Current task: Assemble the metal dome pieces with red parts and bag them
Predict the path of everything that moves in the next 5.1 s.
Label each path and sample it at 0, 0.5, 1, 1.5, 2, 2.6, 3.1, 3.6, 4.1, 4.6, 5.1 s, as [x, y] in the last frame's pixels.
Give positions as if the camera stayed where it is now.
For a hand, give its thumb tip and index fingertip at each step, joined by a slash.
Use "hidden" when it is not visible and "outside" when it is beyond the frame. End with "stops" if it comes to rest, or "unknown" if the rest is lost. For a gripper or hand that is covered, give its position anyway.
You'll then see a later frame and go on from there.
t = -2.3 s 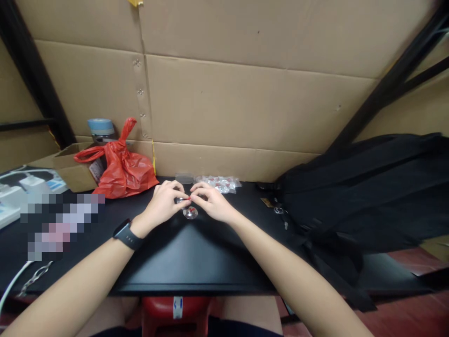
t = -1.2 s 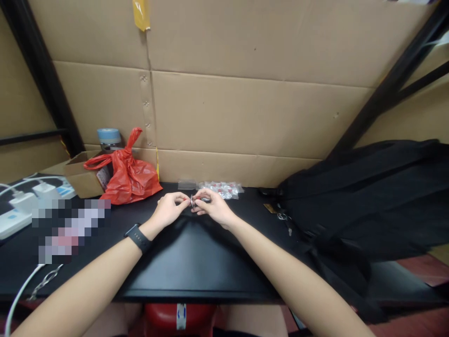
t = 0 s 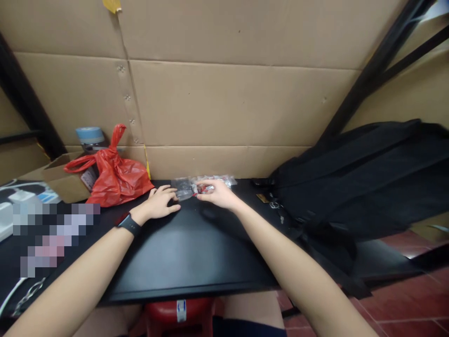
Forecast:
metal dome piece: [205, 189] [204, 194] [202, 201] [196, 203] [195, 204] [187, 197] [186, 198] [188, 195] [184, 199] [185, 198] [212, 192]
small red part: [205, 189] [202, 194] [202, 200] [195, 203] [196, 203] [190, 198] [185, 198] [189, 195] [185, 199] hidden hidden
small clear plastic bag: [183, 190] [186, 197] [184, 200] [184, 200] [185, 200] [186, 203] [184, 204] [187, 198] [184, 199] [185, 199] [211, 192]
left hand: [180, 207]/[178, 202] [184, 227]/[186, 214] [188, 233]/[194, 216] [187, 235]/[194, 218] [187, 236]/[195, 218] [186, 236]/[194, 220] [180, 231]/[186, 211] [184, 213]/[184, 207] [179, 200]/[174, 203] [181, 200]/[181, 198] [185, 205]/[183, 208]
right hand: [198, 198]/[195, 186] [198, 203]/[194, 192] [200, 213]/[196, 202] [192, 213]/[195, 204] [204, 211]/[196, 212] [193, 202]/[195, 201] [193, 210]/[189, 204] [203, 207]/[192, 205] [190, 200]/[196, 203] [190, 205]/[186, 198] [217, 188]/[214, 191]

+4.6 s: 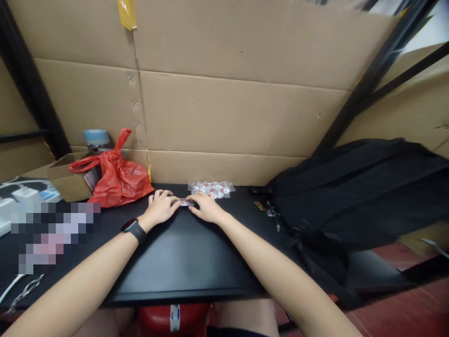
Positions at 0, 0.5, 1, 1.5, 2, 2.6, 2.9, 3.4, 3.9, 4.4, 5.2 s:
metal dome piece: [184, 202] [211, 197] [232, 194] hidden hidden hidden hidden hidden hidden hidden hidden
small clear plastic bag: [184, 202] [210, 197] [231, 194] hidden hidden hidden hidden hidden hidden hidden hidden
small clear plastic bag: hidden hidden hidden hidden hidden hidden hidden hidden [199, 195] [186, 203] [197, 188]
left hand: [180, 204]/[180, 202] [184, 209]/[182, 212] [179, 209]/[179, 208] [172, 206]/[169, 198] [159, 217]/[157, 208] [158, 254]/[153, 232] [159, 255]/[155, 232] [165, 230]/[161, 215] [171, 201]/[174, 195] [188, 214]/[190, 205] [188, 210]/[189, 190]
right hand: [189, 209]/[185, 202] [216, 193]/[213, 196] [239, 189]/[237, 190] [240, 195]/[242, 193] [232, 211]/[231, 209] [229, 225]/[225, 218] [228, 224]/[226, 219] [226, 222]/[226, 220] [201, 206]/[194, 196] [188, 211]/[192, 210] [209, 181]/[210, 184]

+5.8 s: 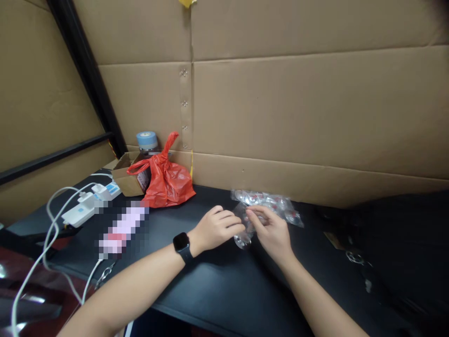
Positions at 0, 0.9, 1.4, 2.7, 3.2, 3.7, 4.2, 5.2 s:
small clear plastic bag: [242, 218] [208, 193] [207, 191] [207, 191] [207, 191] [207, 191] [207, 191] hidden
small clear plastic bag: hidden hidden [251, 211] [253, 231] [262, 221] [246, 215] [242, 208] [207, 187]
metal dome with red part: hidden hidden hidden [253, 222] [240, 233] [228, 246] stops
left hand: [238, 228]/[241, 231] [213, 207]/[213, 196] [223, 217]/[228, 211] [240, 238]/[244, 235] [231, 235]/[243, 228] [241, 231]/[246, 231] [237, 225]/[243, 223] [219, 204]/[220, 197]
right hand: [247, 213]/[246, 211] [266, 223]/[255, 205] [254, 214]/[250, 211] [254, 211]/[252, 216] [273, 199]/[270, 205] [249, 213]/[248, 207] [248, 216]/[248, 198] [286, 207]/[282, 207]

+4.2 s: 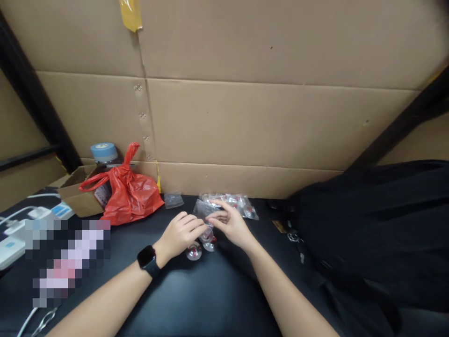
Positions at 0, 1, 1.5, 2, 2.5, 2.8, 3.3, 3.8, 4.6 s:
small clear plastic bag: [203, 212] [173, 196] [172, 197] [172, 197] [172, 197] [172, 197] [172, 197] hidden hidden
small clear plastic bag: hidden [236, 206] [204, 223] [202, 226] [202, 214] [209, 221] [196, 209] [174, 196] [172, 197]
small clear plastic bag: hidden hidden hidden hidden hidden hidden hidden [230, 208] [202, 227]
metal dome with red part: hidden [239, 205] [208, 223] [205, 229] [209, 261] stops
left hand: [201, 229]/[206, 226] [186, 211]/[187, 204] [204, 235]/[206, 210] [208, 235]/[207, 211] [198, 217]/[205, 214] [198, 220]/[199, 203] [190, 214]/[194, 214] [176, 208]/[178, 202] [205, 236]/[208, 228]
right hand: [210, 219]/[210, 201] [241, 205]/[239, 205] [210, 215]/[212, 218] [208, 216]/[210, 219] [208, 219]/[207, 214] [214, 210]/[216, 209] [215, 211]/[215, 205] [235, 218]/[228, 208] [207, 218]/[207, 221]

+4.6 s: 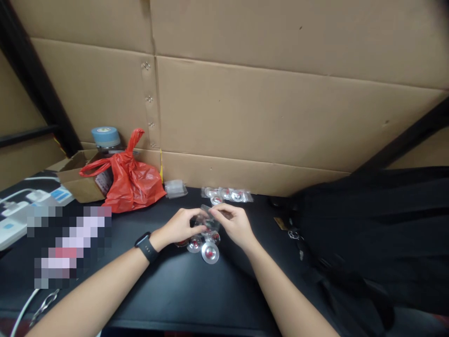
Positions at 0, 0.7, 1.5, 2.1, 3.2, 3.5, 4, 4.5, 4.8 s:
small clear plastic bag: [207, 220] [209, 199] [174, 189] [174, 189] [174, 189] [174, 189] [174, 189] hidden hidden
small clear plastic bag: hidden hidden [217, 204] [209, 224] [208, 217] [209, 215] [203, 199] [175, 186] [174, 188]
small clear plastic bag: hidden hidden hidden hidden hidden hidden hidden [207, 194] [211, 204]
left hand: [208, 229]/[211, 221] [204, 226]/[208, 215] [188, 201]/[189, 198] [205, 217]/[205, 213] [191, 202]/[195, 204] [193, 210]/[201, 205] [200, 214]/[204, 213] [178, 200]/[180, 195] [187, 201]/[189, 199]
right hand: [212, 211]/[211, 214] [212, 209]/[218, 199] [223, 201]/[223, 201] [212, 209]/[210, 210] [212, 211]/[212, 212] [219, 207]/[216, 206] [213, 202]/[209, 198] [212, 201]/[207, 196] [222, 194]/[218, 195]

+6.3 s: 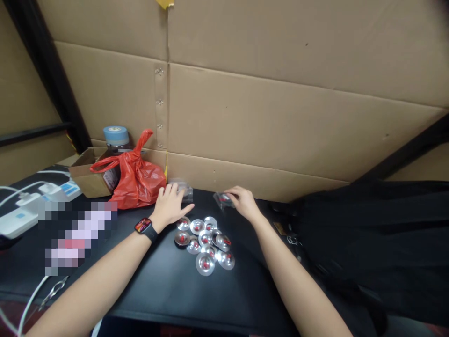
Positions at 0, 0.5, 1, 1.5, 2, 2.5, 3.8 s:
small clear plastic bag: [223, 199] [200, 205] [183, 198] [184, 192] hidden hidden hidden
small clear plastic bag: hidden hidden [231, 203] [219, 201] [179, 188] [182, 190] hidden
small clear plastic bag: hidden hidden hidden hidden [245, 200] [240, 199] [180, 192]
metal dome with red part: hidden hidden hidden hidden [245, 200] [240, 199] [220, 215]
left hand: [193, 205]/[187, 194] [194, 204]/[194, 198] [176, 198]/[173, 191] [179, 199]/[180, 196] [179, 192]/[174, 183] [187, 202]/[189, 198] [190, 205]/[193, 204]
right hand: [228, 195]/[223, 195] [226, 196]/[220, 190] [236, 211]/[228, 204] [231, 194]/[232, 197] [187, 188]/[188, 188] [242, 203]/[233, 195] [220, 222]/[215, 213]

